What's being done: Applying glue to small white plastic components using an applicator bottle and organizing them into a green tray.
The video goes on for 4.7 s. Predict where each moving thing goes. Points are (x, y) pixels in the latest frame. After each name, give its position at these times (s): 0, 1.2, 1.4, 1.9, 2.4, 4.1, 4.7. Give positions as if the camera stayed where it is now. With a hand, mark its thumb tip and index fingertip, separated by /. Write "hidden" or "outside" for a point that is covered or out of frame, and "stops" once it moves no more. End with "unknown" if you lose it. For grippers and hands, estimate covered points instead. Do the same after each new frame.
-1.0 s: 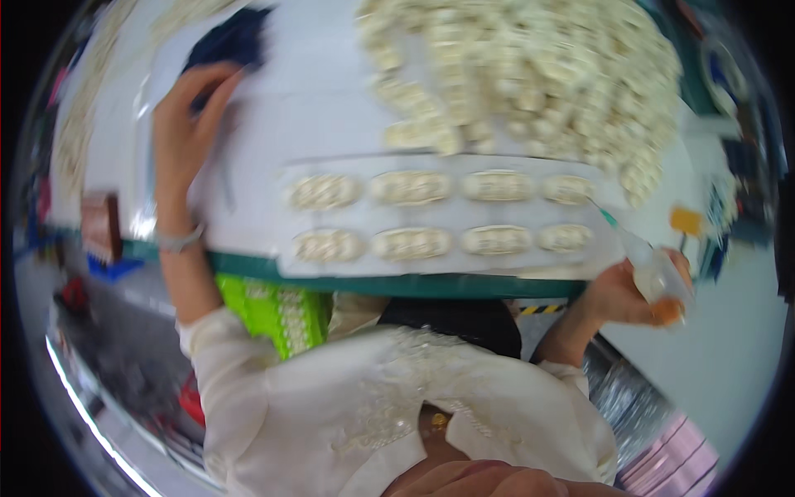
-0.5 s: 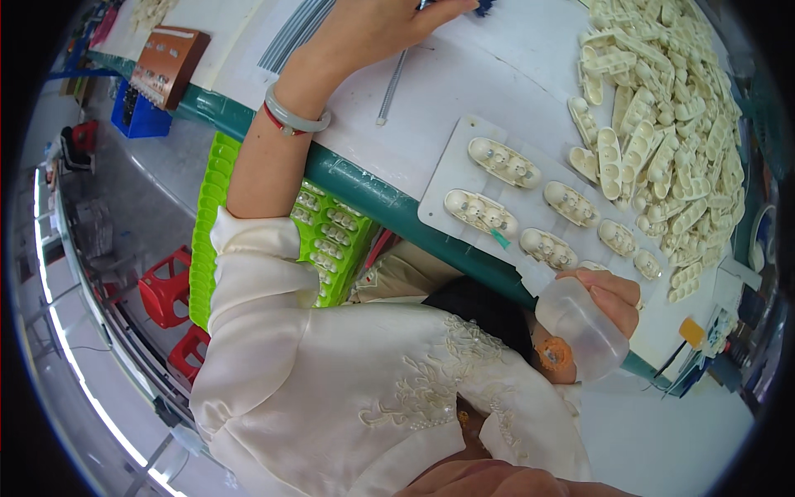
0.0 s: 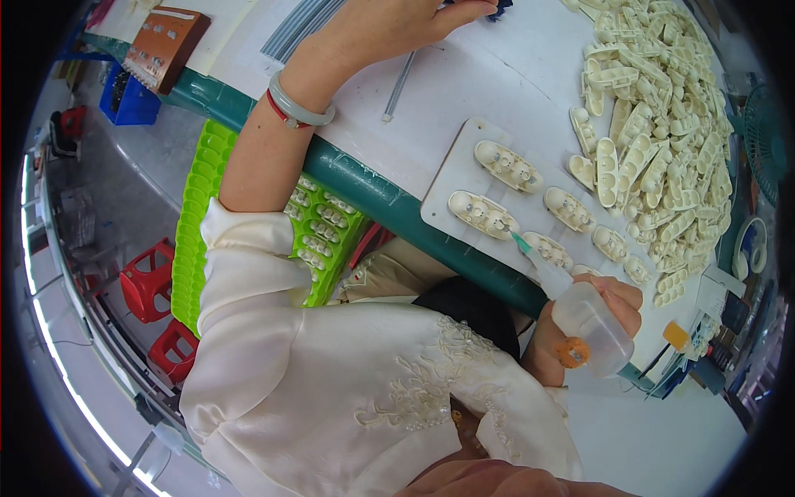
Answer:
clear glue applicator bottle with green needle tip: (589, 326) (626, 354) (623, 351) (633, 355) (631, 356) (640, 374) (654, 377)
right hand: (572, 291)/(606, 294) (620, 351)/(636, 317) (617, 355)/(632, 319) (634, 329)/(644, 323) (630, 354)/(642, 327) (643, 368)/(650, 353) (641, 407)/(664, 368)

